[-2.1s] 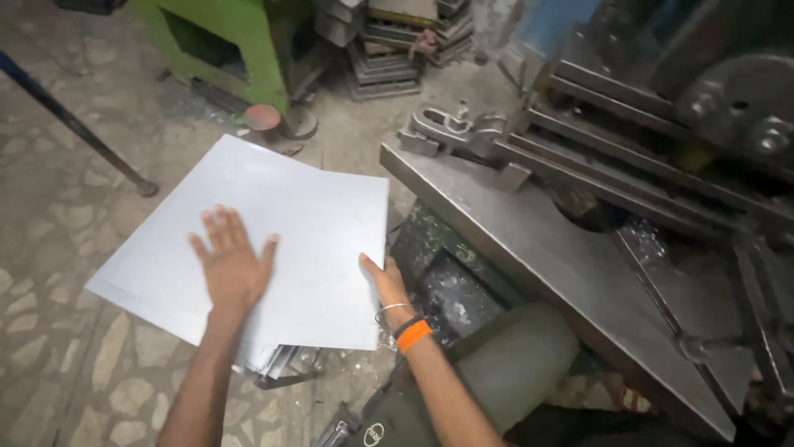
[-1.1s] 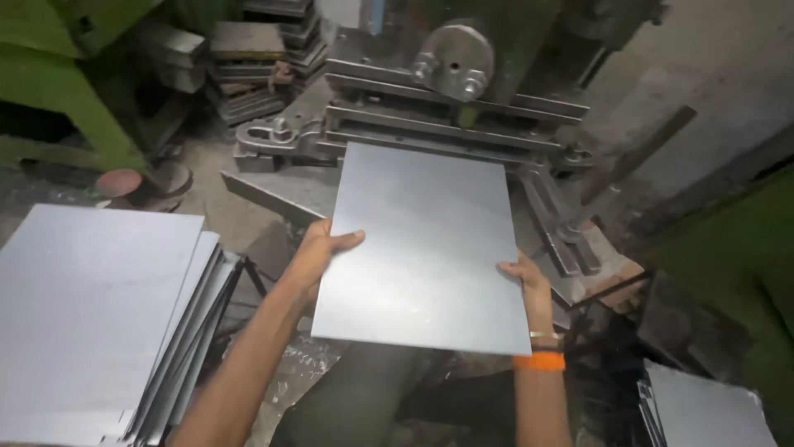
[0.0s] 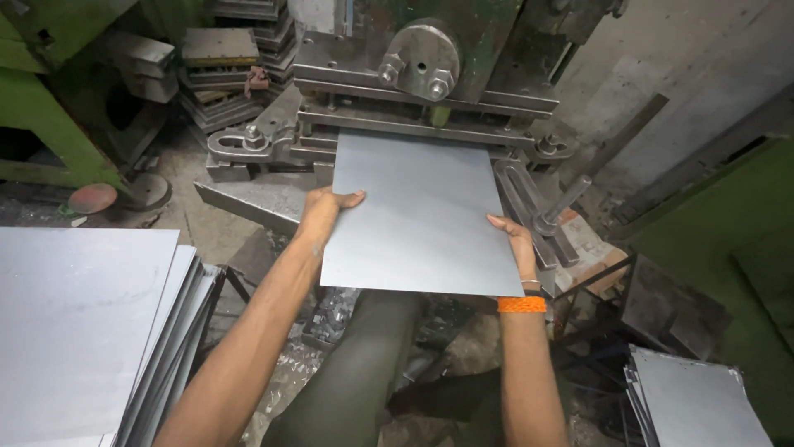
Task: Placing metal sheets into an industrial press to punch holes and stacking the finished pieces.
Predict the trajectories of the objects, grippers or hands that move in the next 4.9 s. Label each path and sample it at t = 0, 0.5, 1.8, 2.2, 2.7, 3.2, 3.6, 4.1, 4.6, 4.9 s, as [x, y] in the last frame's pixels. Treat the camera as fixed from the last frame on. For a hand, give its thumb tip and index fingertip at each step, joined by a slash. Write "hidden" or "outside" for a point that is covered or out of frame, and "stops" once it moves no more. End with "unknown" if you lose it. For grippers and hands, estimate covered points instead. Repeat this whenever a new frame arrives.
grey metal sheet: [418, 206] [413, 207] [360, 277] [397, 282] [411, 214] [412, 212] [413, 216] [417, 223] [383, 297] [371, 303]
left hand: [362, 203]/[355, 190] [362, 202]/[354, 190] [282, 244]/[336, 242] [343, 298]/[348, 258] [353, 202]/[348, 185] [355, 201]/[347, 183] [351, 202]/[343, 185] [361, 203]/[353, 185] [310, 305]/[314, 293] [267, 285]/[260, 274]
right hand: [493, 225]/[490, 218] [491, 221]/[489, 218] [431, 245]/[436, 205] [422, 262]/[467, 207] [491, 229]/[486, 221] [500, 227]/[496, 220] [495, 240]/[487, 228] [499, 233]/[495, 227] [452, 319]/[449, 317] [447, 301]/[450, 301]

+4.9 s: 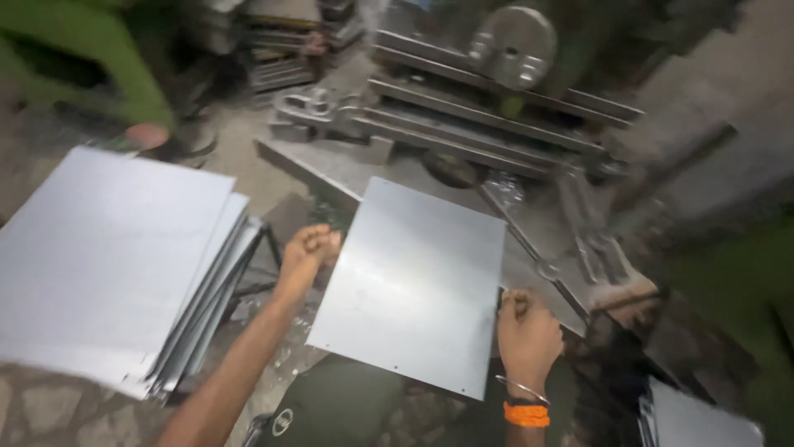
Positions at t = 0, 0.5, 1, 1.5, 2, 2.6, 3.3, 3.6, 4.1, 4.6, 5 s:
grey metal sheet: [105, 261] [105, 261] [105, 244] [118, 227] [130, 217] [133, 233] [153, 251] [170, 228] [174, 231] [166, 224] [166, 227]
left hand: [335, 243]/[327, 231] [133, 196]/[78, 171] [221, 242]/[191, 213] [266, 176]/[259, 171] [265, 171]/[260, 171] [236, 257]/[206, 219] [270, 225]/[250, 186] [285, 186]/[263, 159] [280, 190]/[263, 162] [243, 266]/[228, 233] [242, 269]/[230, 237]
right hand: [509, 300]/[510, 300] [260, 303]/[266, 286] [229, 310]/[250, 274] [194, 299]/[214, 260] [200, 296]/[215, 257] [265, 286]/[270, 283] [210, 347]/[214, 341] [258, 303]/[257, 301] [253, 341]/[258, 309] [257, 326]/[260, 318] [255, 327]/[259, 319]

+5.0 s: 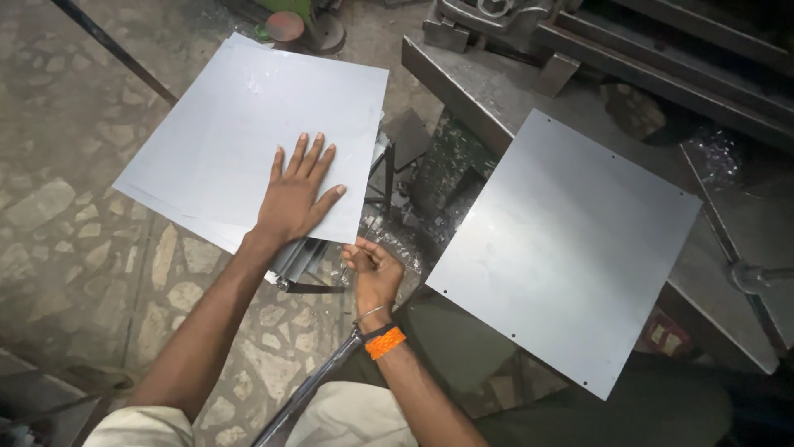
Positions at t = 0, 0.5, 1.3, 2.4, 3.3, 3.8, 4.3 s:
grey metal sheet: [273, 139] [270, 141] [269, 139] [279, 168] [683, 166] [679, 143] [676, 144]
left hand: [344, 189]/[333, 151] [343, 197]/[335, 158] [319, 249]/[327, 249] [299, 201]/[295, 167] [608, 136]/[594, 112] [651, 110]/[628, 71] [652, 112]/[625, 75]
right hand: [351, 250]/[355, 241] [347, 253]/[354, 242] [351, 260]/[352, 246] [350, 242]/[355, 208] [772, 243]/[755, 221] [779, 190]/[768, 178] [776, 199]/[780, 177]

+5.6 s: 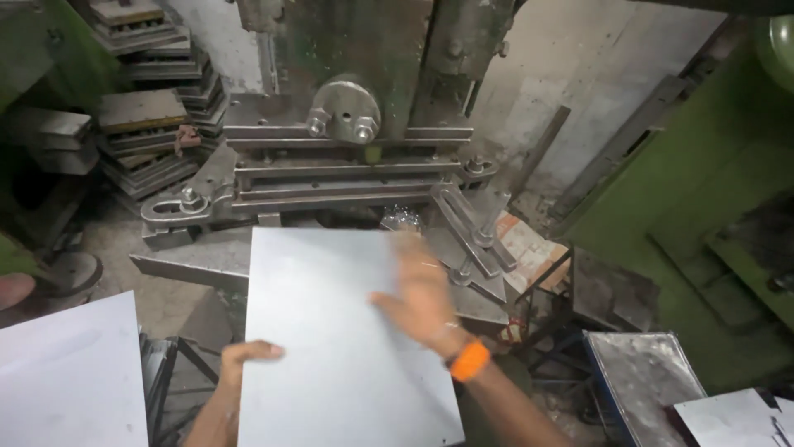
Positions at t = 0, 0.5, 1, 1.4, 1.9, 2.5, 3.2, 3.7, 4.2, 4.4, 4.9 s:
grey metal sheet: [341, 338] [359, 259] [361, 248] [356, 242] [352, 253] [365, 306] [342, 356] stops
grey metal sheet: [60, 385] [60, 385] [60, 385] [60, 385] [60, 385] outside [243, 375] [358, 263] [365, 252] [363, 256] [365, 261]
left hand: [275, 353]/[283, 348] [290, 250]/[284, 242] [300, 241]/[286, 234] [298, 241]/[288, 232] [300, 238]/[292, 234] outside [161, 357]/[168, 352] [298, 274]/[283, 254] [299, 264]/[286, 242] [297, 264]/[282, 244] [295, 269]/[297, 266]
right hand: [377, 299]/[395, 235] [437, 264]/[438, 249] [433, 277]/[431, 259] [439, 260]/[434, 253] [449, 261]/[446, 255] [475, 336]/[455, 317] [338, 368]/[370, 337] [432, 251]/[428, 246] [439, 258]/[431, 242] [445, 238]/[440, 237] [434, 251]/[433, 243]

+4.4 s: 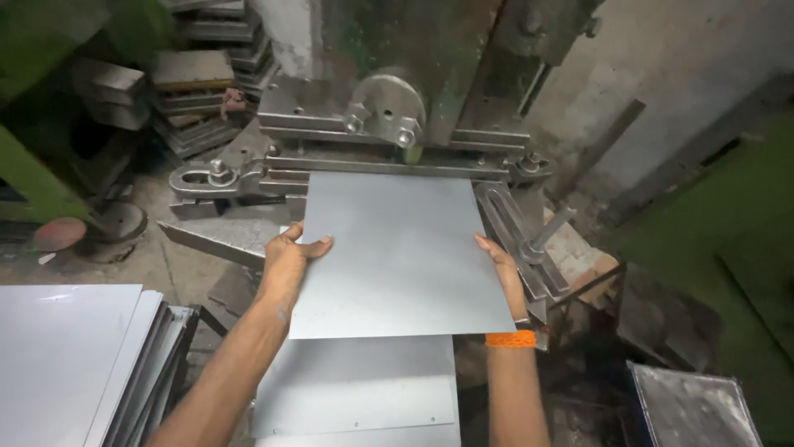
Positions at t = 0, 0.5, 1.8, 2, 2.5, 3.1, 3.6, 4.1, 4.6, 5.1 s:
grey metal sheet: [397, 248] [400, 252] [389, 254] [389, 247] [391, 248] [396, 250] [365, 312] [370, 327] stops
grey metal sheet: [47, 370] [47, 370] [47, 370] [47, 370] [47, 370] [47, 370] [47, 370] [47, 370] outside outside
left hand: [326, 246]/[313, 221] [323, 248]/[326, 244] [332, 241]/[315, 231] [329, 234]/[317, 222] [330, 227]/[326, 221] [337, 230]/[330, 211] [306, 298]/[257, 253] [11, 264]/outside [156, 382]/[107, 357] [12, 399]/[14, 408]
right hand: [486, 236]/[481, 233] [473, 250]/[472, 240] [480, 271]/[482, 255] [473, 262]/[473, 249] [475, 278]/[469, 261] [481, 271]/[484, 256] [437, 335]/[480, 296] [195, 405]/[214, 352] outside/[160, 431] [200, 406]/[200, 368]

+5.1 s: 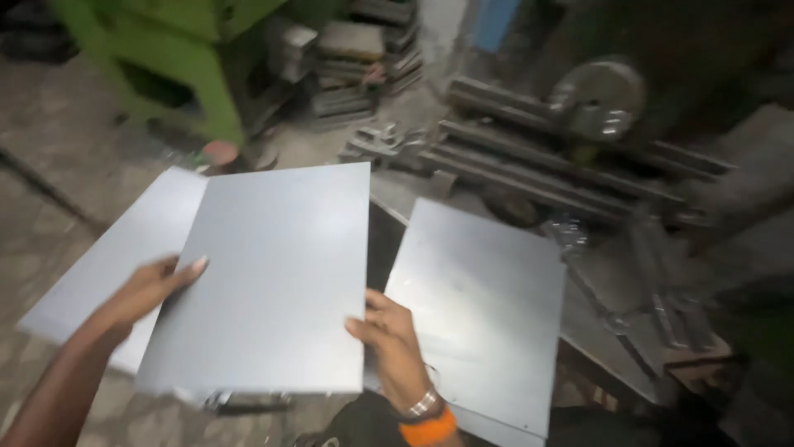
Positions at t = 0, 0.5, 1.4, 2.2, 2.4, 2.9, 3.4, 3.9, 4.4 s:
grey metal sheet: [270, 276] [531, 292] [542, 244] [543, 242] [542, 246] [468, 301] [509, 330] [548, 251] [542, 248]
left hand: [199, 264]/[191, 271] [446, 269]/[447, 248] [493, 220]/[480, 196] [493, 215]/[481, 192] [480, 215]/[476, 206] [381, 240]/[447, 253] [392, 349]/[410, 319] [484, 217]/[475, 211] [488, 217]/[473, 207]
right hand: [348, 325]/[347, 293] [605, 338]/[605, 297] [616, 270]/[609, 260] [603, 279]/[604, 260] [617, 265]/[617, 255] [535, 260]/[518, 223] [551, 316]/[577, 268] [616, 290]/[613, 267] [625, 285]/[622, 274]

